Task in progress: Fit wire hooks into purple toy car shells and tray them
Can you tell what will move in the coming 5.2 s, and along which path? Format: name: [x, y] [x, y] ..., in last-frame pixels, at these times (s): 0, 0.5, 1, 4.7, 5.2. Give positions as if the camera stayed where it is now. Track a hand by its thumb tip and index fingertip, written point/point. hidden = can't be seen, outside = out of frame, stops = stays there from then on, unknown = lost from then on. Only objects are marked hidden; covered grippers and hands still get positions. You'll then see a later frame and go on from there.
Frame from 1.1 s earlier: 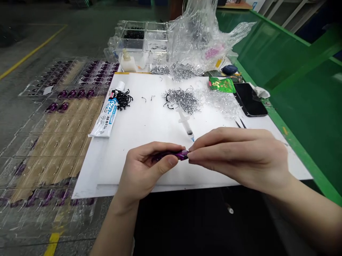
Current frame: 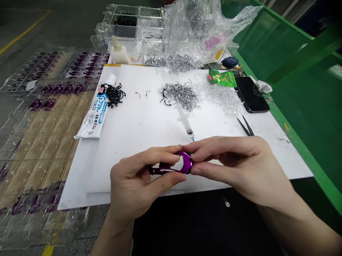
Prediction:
purple toy car shell: [172, 164] [172, 164] [169, 158] [103, 90] hidden
left hand: [187, 175]/[183, 160] [188, 175]/[182, 151] [169, 151]/[167, 135] [107, 91]/[104, 86] [107, 84]/[103, 78]
right hand: [186, 180]/[190, 160] [188, 173]/[185, 133] [185, 166]/[188, 124] unknown

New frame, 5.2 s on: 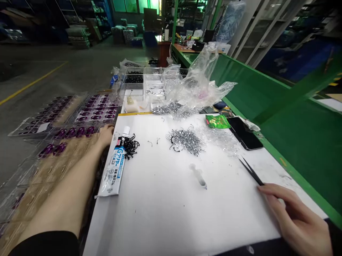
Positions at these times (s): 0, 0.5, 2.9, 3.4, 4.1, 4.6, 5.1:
purple toy car shell: hidden [128, 203] [227, 233] [227, 234] [189, 213] [193, 207] [193, 208]
clear syringe with blue tip: [199, 177] [199, 177] hidden hidden [214, 167] [199, 165] [199, 165]
left hand: [121, 128]/[117, 123] [161, 197]/[154, 180] [227, 228]/[251, 223] [225, 228]/[246, 212] [202, 204]/[204, 208] [191, 206]/[206, 195] [202, 206]/[202, 190]
right hand: [265, 196]/[260, 193] [211, 191]/[204, 174] unknown

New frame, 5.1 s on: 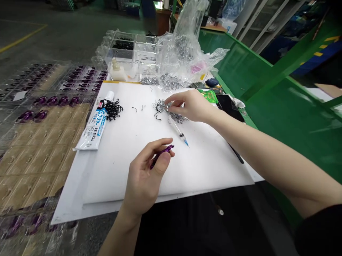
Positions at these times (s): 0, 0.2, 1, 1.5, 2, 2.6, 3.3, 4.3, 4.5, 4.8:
purple toy car shell: [162, 154] [163, 154] [175, 157] [171, 160] [175, 163] [175, 162] [172, 159] stops
small silver wire hook: [166, 106] [172, 105] [186, 150] [180, 159] hidden hidden hidden hidden hidden hidden
small silver wire hook: hidden hidden hidden hidden hidden hidden [185, 115] [197, 131] [196, 141] [192, 133]
left hand: [169, 150]/[173, 142] [170, 150]/[177, 145] [173, 157]/[182, 148] [177, 160]/[184, 150] [183, 166]/[190, 153] [180, 164]/[184, 151] [179, 160]/[178, 150] [178, 160]/[181, 150] stops
right hand: [171, 109]/[166, 109] [176, 108]/[172, 107] [191, 156]/[187, 157] [183, 167]/[180, 163] [185, 177]/[186, 159] [189, 159]/[187, 149] [190, 117]/[184, 116] [198, 135]/[194, 133] [199, 143]/[195, 142] [198, 135]/[189, 127]

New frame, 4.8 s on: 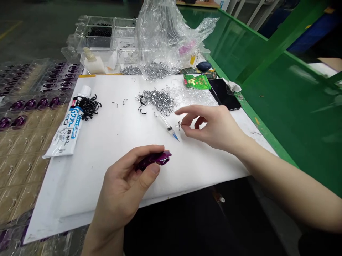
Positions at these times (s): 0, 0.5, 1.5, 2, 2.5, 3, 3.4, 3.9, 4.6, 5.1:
purple toy car shell: [154, 159] [154, 158] [151, 163] [153, 165] [153, 165] [152, 167] [150, 167] [142, 162] [152, 168] [141, 166]
small silver wire hook: [180, 126] [180, 137] [163, 153] hidden hidden hidden hidden hidden hidden hidden
small black hook: hidden hidden hidden hidden hidden hidden hidden hidden [92, 108] [164, 139]
left hand: [159, 161]/[164, 149] [161, 163]/[159, 146] [165, 168]/[158, 148] [166, 173]/[162, 151] [167, 170]/[166, 150] [164, 171]/[161, 160] [161, 173]/[148, 173] [155, 165]/[142, 152] [165, 177]/[159, 152] [143, 166]/[151, 152]
right hand: [188, 128]/[176, 120] [183, 142]/[178, 135] [166, 168]/[154, 156] [167, 171]/[164, 163] [166, 170]/[166, 162] [165, 172]/[157, 150] [164, 172]/[151, 126] [124, 128]/[125, 124] [108, 109]/[97, 111] [162, 149]/[158, 127]

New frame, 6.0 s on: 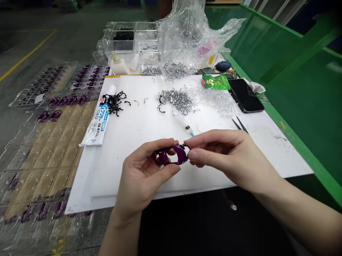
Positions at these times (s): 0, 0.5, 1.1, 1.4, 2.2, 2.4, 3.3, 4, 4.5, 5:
purple toy car shell: [171, 155] [170, 154] [170, 154] [173, 160] [173, 161] [174, 163] [180, 166] [71, 102] hidden hidden
purple toy car shell: [83, 99] [83, 99] [83, 99] [83, 99] [83, 99] [83, 99] [83, 99] [71, 94] [59, 89] [150, 159]
clear syringe with blue tip: [184, 122] [184, 122] [184, 122] [184, 122] [184, 122] [184, 122] [184, 122] [184, 122] [184, 122] [200, 108]
small black hook: [186, 147] [186, 149] [190, 154] [191, 156] hidden hidden hidden hidden hidden hidden
left hand: [181, 166]/[173, 142] [180, 162]/[175, 140] [181, 158]/[181, 140] [188, 169]/[182, 146] [190, 173]/[180, 148] [190, 175]/[180, 150] [182, 177]/[178, 137] [84, 102]/[79, 100] [67, 75]/[67, 74] [166, 163]/[172, 140]
right hand: [182, 167]/[186, 145] [184, 166]/[181, 145] [180, 159]/[183, 148] [188, 168]/[185, 137] [191, 171]/[201, 113] [190, 172]/[187, 124] [189, 177]/[184, 157] unknown

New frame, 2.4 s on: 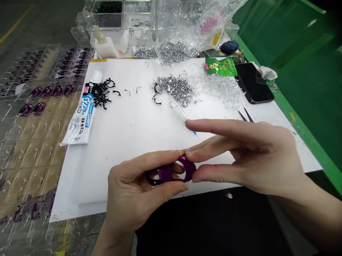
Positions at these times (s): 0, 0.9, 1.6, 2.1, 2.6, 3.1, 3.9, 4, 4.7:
purple toy car shell: [171, 171] [179, 177] [53, 92] hidden hidden hidden hidden hidden hidden
purple toy car shell: [68, 90] [68, 90] [50, 83] [30, 76] [141, 167] [203, 171] [204, 179] [204, 179] [202, 182]
clear syringe with blue tip: [182, 114] [182, 114] [182, 114] [182, 114] [204, 98] [310, 135] [298, 161] [292, 159] [282, 157]
left hand: [190, 182]/[179, 154] [182, 188]/[176, 139] [68, 93]/[61, 89] [38, 57]/[39, 56] [161, 170]/[168, 142] [213, 168]/[218, 176] [209, 172]/[205, 196] [209, 173]/[210, 191] [207, 176]/[232, 180]
right hand: [192, 180]/[189, 121] [190, 188]/[185, 165] unknown

